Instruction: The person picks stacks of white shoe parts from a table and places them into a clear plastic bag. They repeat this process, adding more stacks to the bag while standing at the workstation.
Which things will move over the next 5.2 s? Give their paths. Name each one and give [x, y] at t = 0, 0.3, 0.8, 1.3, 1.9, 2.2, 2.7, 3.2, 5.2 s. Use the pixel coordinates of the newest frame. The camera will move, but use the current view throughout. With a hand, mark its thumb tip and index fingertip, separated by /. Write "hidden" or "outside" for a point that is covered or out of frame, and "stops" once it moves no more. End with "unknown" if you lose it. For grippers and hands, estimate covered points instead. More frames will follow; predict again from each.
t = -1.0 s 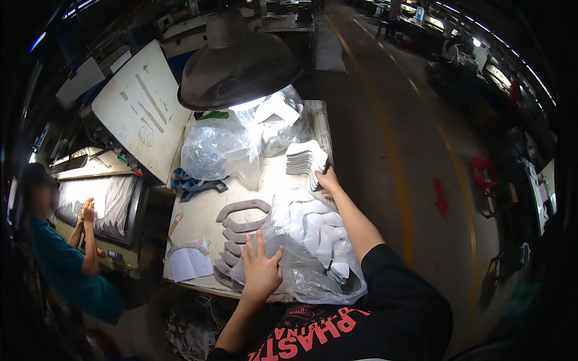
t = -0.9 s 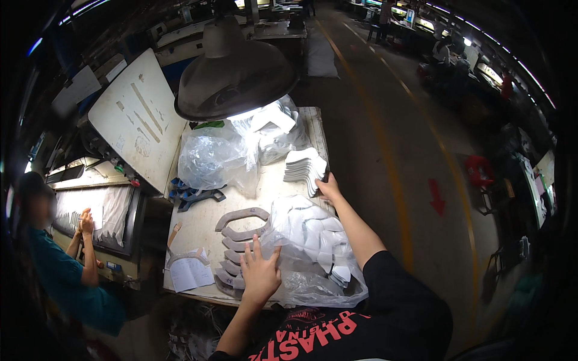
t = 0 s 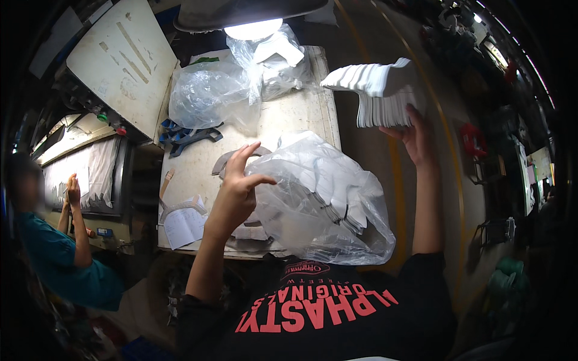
stack of white shoe parts: [377, 94] [374, 183] [333, 171] [340, 171] [331, 187] [333, 182] [308, 163] [309, 166] [325, 161]
clear plastic bag of shoe parts: [321, 199] [315, 178] [317, 205] [319, 195] [328, 196] [329, 196] [316, 187] [317, 188] [326, 183]
left hand: [250, 185]/[271, 173] [267, 159]/[273, 122] [280, 151]/[285, 109] [254, 158]/[265, 116] outside/[91, 357] unknown
right hand: [408, 108]/[398, 98] [417, 181]/[387, 163] [356, 185]/[364, 166] [359, 182]/[368, 161] [348, 214]/[350, 172] [338, 202]/[350, 159] [335, 168]/[331, 143] [335, 172]/[329, 145] [351, 183]/[349, 151]

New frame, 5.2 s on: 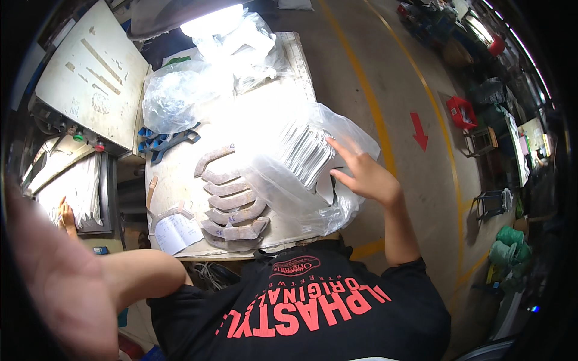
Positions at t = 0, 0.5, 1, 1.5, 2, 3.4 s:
stack of white shoe parts: [250, 42] [250, 42] [250, 42] [303, 51] [390, 83] [317, 179]
right hand: [335, 172]/[330, 139] [367, 85]/[352, 83] [263, 60]/[263, 34] [259, 42]/[261, 29] [415, 95]/[430, 70] [357, 194]/[340, 180]

